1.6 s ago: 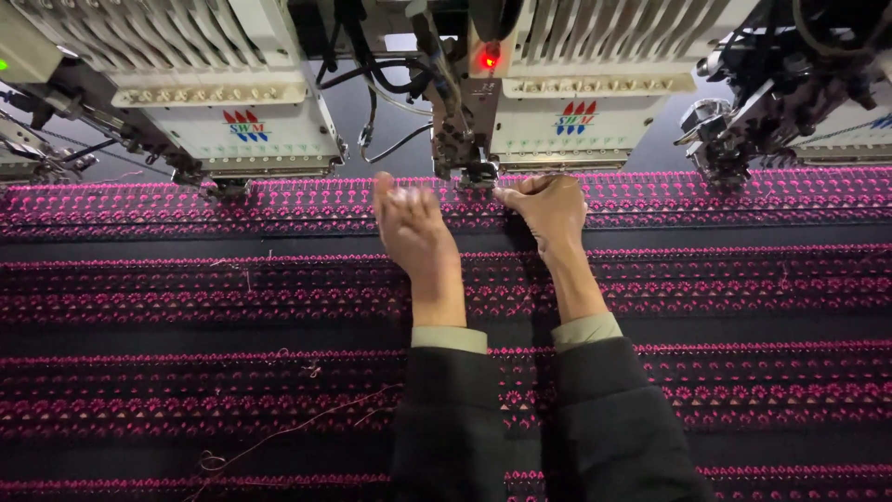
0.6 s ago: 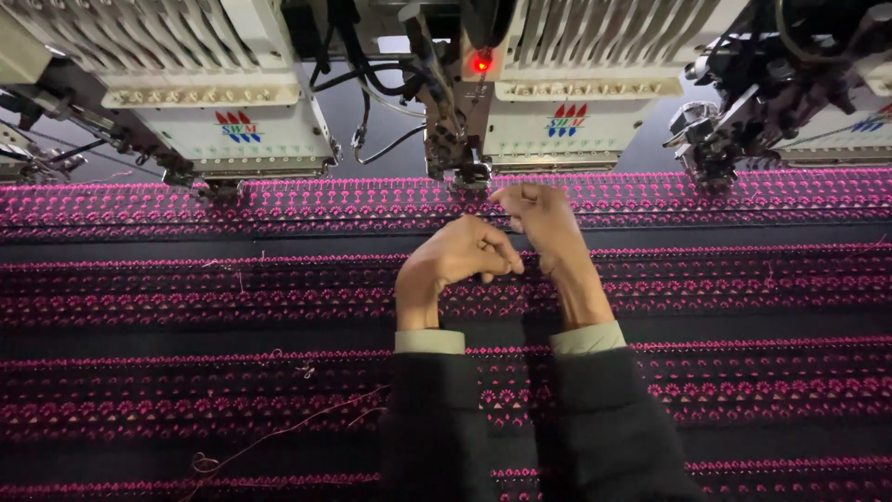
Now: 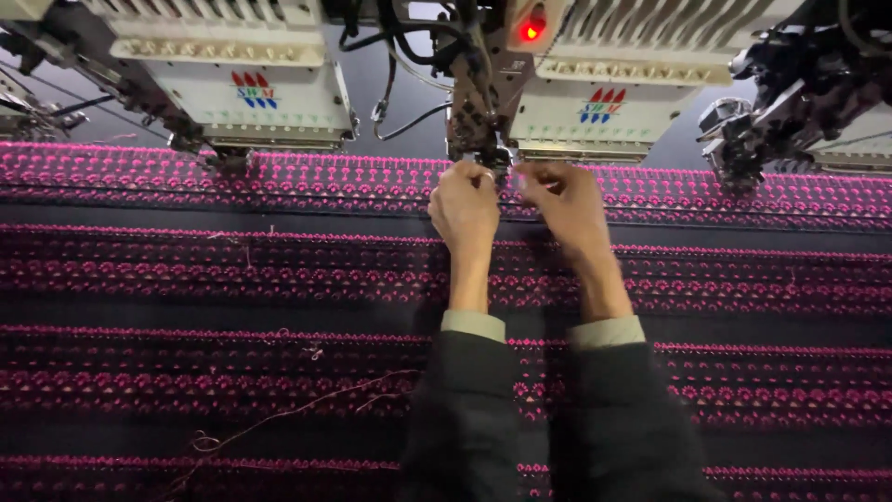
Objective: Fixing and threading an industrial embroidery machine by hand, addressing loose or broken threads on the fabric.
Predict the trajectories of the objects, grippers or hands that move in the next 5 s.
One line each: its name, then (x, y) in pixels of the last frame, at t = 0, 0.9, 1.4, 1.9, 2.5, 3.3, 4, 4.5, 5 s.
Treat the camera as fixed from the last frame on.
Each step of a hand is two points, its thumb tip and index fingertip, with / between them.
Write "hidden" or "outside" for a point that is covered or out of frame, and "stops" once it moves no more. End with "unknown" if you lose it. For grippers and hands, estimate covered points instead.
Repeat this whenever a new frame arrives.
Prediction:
thin pink thread: (503, 169) (508, 167) (519, 205) (535, 213) (528, 208) (539, 214) (550, 189) hidden hidden
left hand: (484, 177)/(490, 175) (482, 180)/(489, 177) (516, 232)/(528, 229) (530, 162)/(536, 152) (505, 176)/(505, 173) (542, 238)/(545, 239) (541, 167)/(541, 151) (519, 281)/(524, 236) (586, 492)/(597, 412)
right hand: (517, 187)/(514, 174) (526, 171)/(527, 174) (527, 183)/(514, 182) (542, 203)/(521, 201) (558, 221)/(540, 214) (543, 200)/(532, 190) (550, 219)/(536, 225) (529, 288)/(534, 231) outside/(629, 447)

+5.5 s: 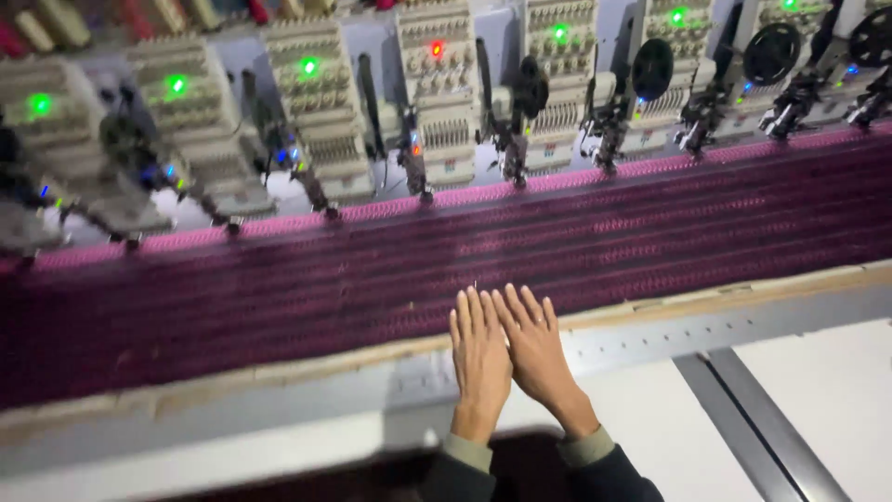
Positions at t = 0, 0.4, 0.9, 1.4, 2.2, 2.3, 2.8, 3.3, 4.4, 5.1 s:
left hand: (496, 334)/(486, 295) (560, 453)/(552, 400) outside unknown
right hand: (505, 345)/(494, 298) (577, 462)/(560, 394) outside outside unknown

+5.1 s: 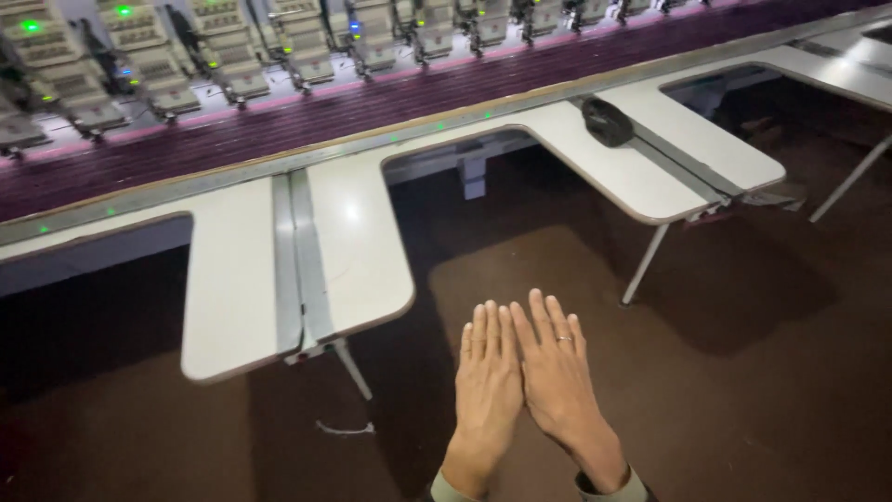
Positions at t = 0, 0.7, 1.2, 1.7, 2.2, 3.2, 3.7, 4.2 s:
left hand: (510, 352)/(504, 308) (725, 201)/(738, 162) outside outside outside outside outside outside
right hand: (517, 350)/(512, 305) (737, 215)/(746, 163) outside outside outside outside outside outside

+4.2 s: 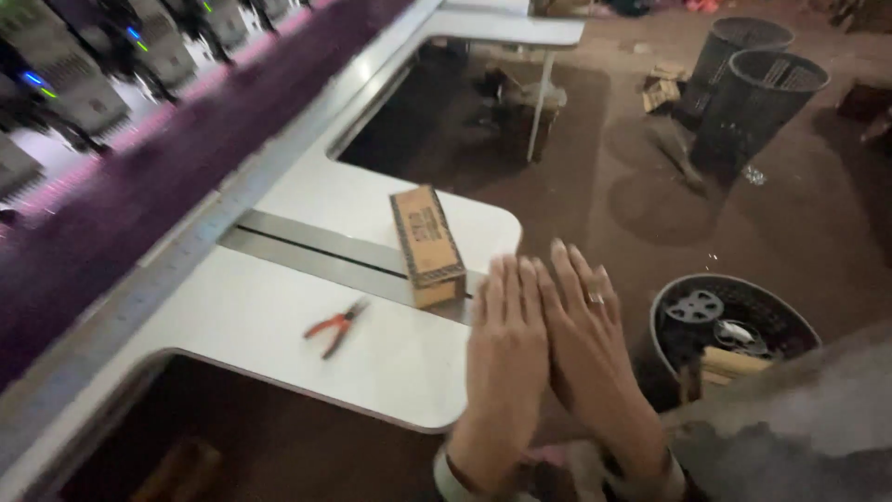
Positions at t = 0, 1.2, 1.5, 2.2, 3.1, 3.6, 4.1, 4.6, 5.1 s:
left hand: (536, 318)/(526, 262) (392, 217)/(359, 185) outside outside outside outside outside outside outside
right hand: (542, 325)/(538, 262) (389, 222)/(362, 180) outside outside outside outside outside outside outside

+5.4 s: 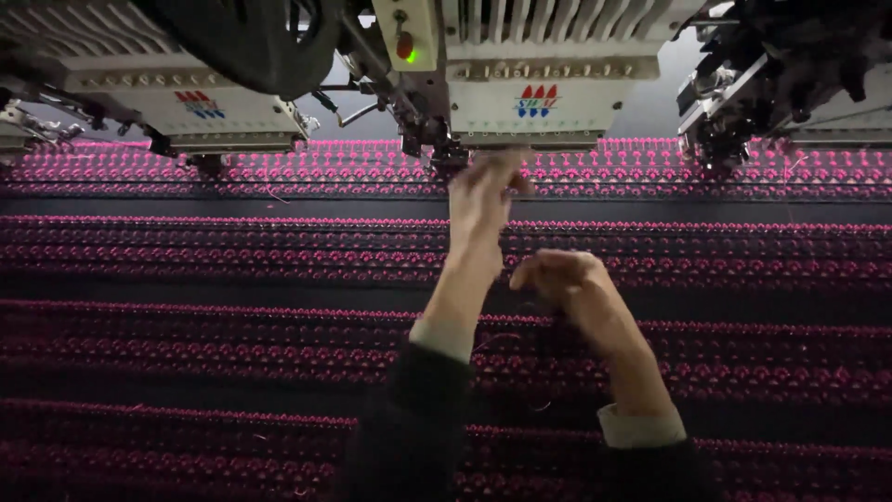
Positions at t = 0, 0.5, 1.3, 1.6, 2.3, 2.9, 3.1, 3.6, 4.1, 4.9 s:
thin pink thread: (513, 265) (504, 248) hidden hidden hidden hidden hidden hidden hidden hidden
looped pink thread: hidden hidden (604, 157) (630, 196) (664, 206) (647, 212) (663, 210) (636, 203) (611, 205) (443, 203)
left hand: (511, 159)/(528, 161) (486, 134)/(499, 129) (558, 156)/(573, 148) (547, 145)/(556, 148) (605, 297)/(603, 297) (550, 157)/(552, 167) (559, 142)/(566, 152) (568, 201)/(546, 185) (526, 166)/(527, 171) (710, 216)/(715, 208)
right hand: (535, 283)/(509, 280) (531, 267)/(509, 279) (633, 228)/(622, 193) (631, 230)/(634, 200) (613, 252)/(590, 240) (579, 277)/(552, 267) (600, 287)/(567, 283) (619, 288)/(595, 272) (618, 232)/(609, 223) (730, 229)/(739, 231)

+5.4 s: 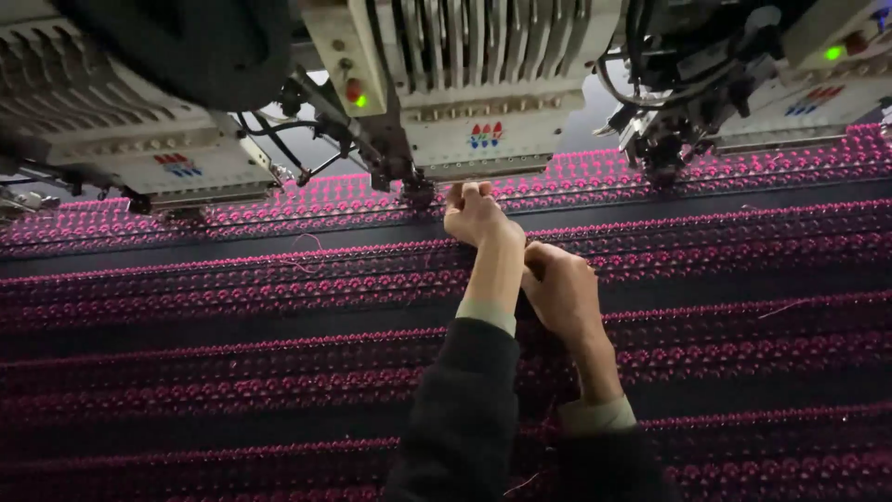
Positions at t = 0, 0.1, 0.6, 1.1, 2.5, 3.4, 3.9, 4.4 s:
long pink thread: (449, 251) (442, 250) (495, 312) (478, 279) (457, 250) (458, 245) (453, 261) (489, 346)
left hand: (471, 190)/(466, 191) (466, 190)/(463, 187) (526, 351)/(531, 349) (488, 150)/(495, 169) (495, 181)/(498, 183) (492, 184)/(478, 187) (506, 202)/(505, 194) (605, 285)/(602, 295)
right hand: (521, 273)/(520, 264) (515, 271)/(517, 265) (508, 267)/(490, 255) (503, 271)/(478, 263) (550, 272)/(525, 264) (551, 266)/(530, 266) (559, 242)/(536, 237) (617, 266)/(609, 263)

